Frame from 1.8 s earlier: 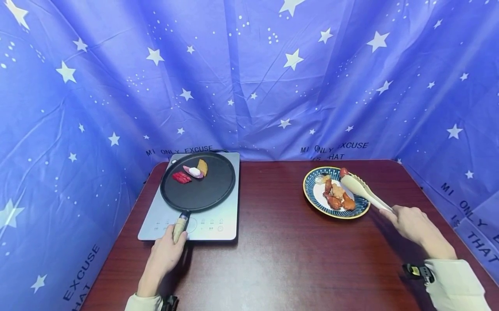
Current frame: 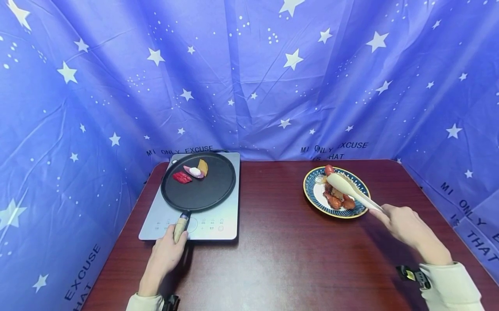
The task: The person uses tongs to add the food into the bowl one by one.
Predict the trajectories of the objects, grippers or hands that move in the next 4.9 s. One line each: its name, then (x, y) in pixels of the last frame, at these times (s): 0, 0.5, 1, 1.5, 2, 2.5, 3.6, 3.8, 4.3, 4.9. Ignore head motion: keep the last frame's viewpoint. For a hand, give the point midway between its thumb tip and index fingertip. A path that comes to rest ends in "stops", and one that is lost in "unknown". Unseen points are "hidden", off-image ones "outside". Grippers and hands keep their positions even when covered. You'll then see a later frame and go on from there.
cream kitchen tongs: (356, 194) (350, 192) (342, 189) (332, 186) (323, 183) (310, 180) (272, 180) (265, 182) (250, 183) (232, 188)
red sausage: (330, 171) (322, 168) (314, 165) (305, 162) (295, 162) (281, 159) (243, 163) (235, 164) (220, 168) (202, 177)
right hand: (384, 216) (378, 213) (370, 210) (361, 208) (352, 207) (338, 203) (302, 200) (294, 200) (280, 200) (261, 201)

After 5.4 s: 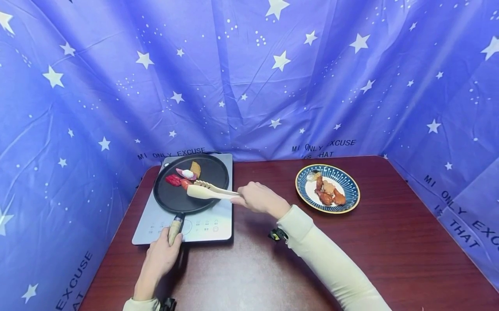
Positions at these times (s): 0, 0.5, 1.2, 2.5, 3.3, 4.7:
cream kitchen tongs: (217, 193) (215, 195) (208, 198) (198, 197) (205, 195) (292, 189)
red sausage: (186, 184) (185, 189) (179, 192) (170, 192) (176, 193) (176, 193)
right hand: (243, 203) (239, 204) (232, 206) (219, 205) (230, 204) (316, 205)

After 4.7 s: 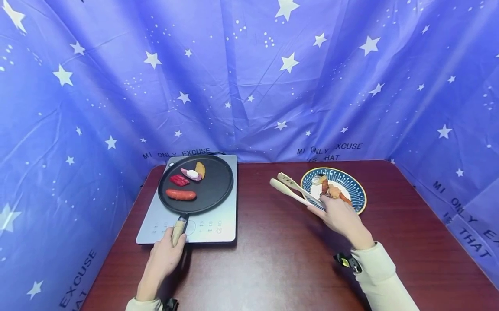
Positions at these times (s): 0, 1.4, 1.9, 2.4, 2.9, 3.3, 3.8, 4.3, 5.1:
cream kitchen tongs: (298, 193) (342, 206) (355, 210) (357, 210) (353, 208) (353, 211) (352, 209) (346, 205) (348, 204)
brown chicken wing: (328, 200) (328, 200) (328, 200) (328, 200) (328, 200) (328, 200) (328, 200) (320, 196) (318, 193)
right hand: (322, 209) (370, 225) (382, 227) (384, 227) (380, 223) (381, 215) (374, 217) (373, 221) (378, 222)

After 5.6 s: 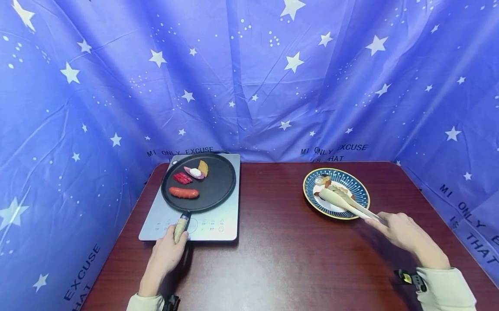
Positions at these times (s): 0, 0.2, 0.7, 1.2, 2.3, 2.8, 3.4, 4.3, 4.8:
cream kitchen tongs: (351, 205) (351, 205) (355, 204) (357, 200) (353, 207) (347, 205) (350, 206) (355, 201) (352, 193)
brown chicken wing: (320, 194) (320, 194) (322, 193) (325, 195) (323, 196) (323, 196) (322, 195) (327, 184) (324, 177)
right hand: (381, 225) (381, 224) (385, 224) (386, 221) (377, 216) (373, 215) (378, 221) (385, 221) (383, 215)

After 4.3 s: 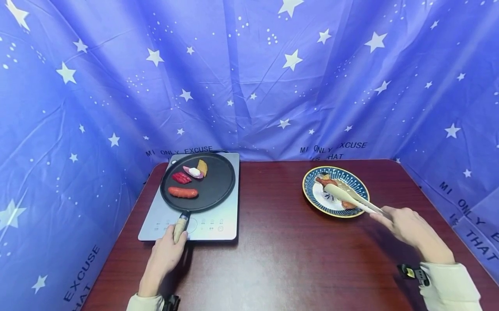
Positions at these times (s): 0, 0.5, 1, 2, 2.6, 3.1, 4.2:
cream kitchen tongs: (355, 200) (351, 192) (346, 189) (320, 178) (292, 176) (270, 177) (243, 183)
brown chicken wing: (327, 182) (323, 175) (316, 170) (289, 163) (262, 161) (239, 166) (216, 174)
right hand: (385, 219) (383, 213) (376, 208) (350, 200) (321, 192) (299, 193) (267, 196)

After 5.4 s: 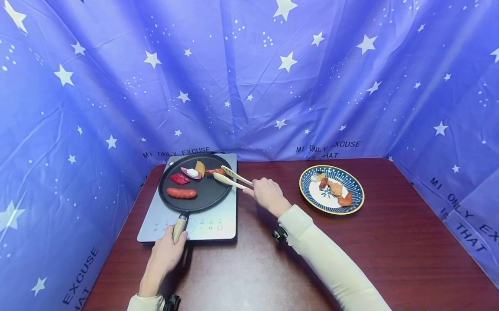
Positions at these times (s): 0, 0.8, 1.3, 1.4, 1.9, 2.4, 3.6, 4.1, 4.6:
cream kitchen tongs: (236, 180) (231, 176) (230, 175) (230, 175) (229, 173) (227, 171) (224, 167) (257, 170) (290, 176)
brown chicken wing: (217, 172) (215, 169) (214, 167) (213, 166) (213, 165) stops
right hand: (256, 191) (251, 188) (248, 187) (248, 187) (247, 185) (245, 184) (246, 180) (279, 183) (314, 194)

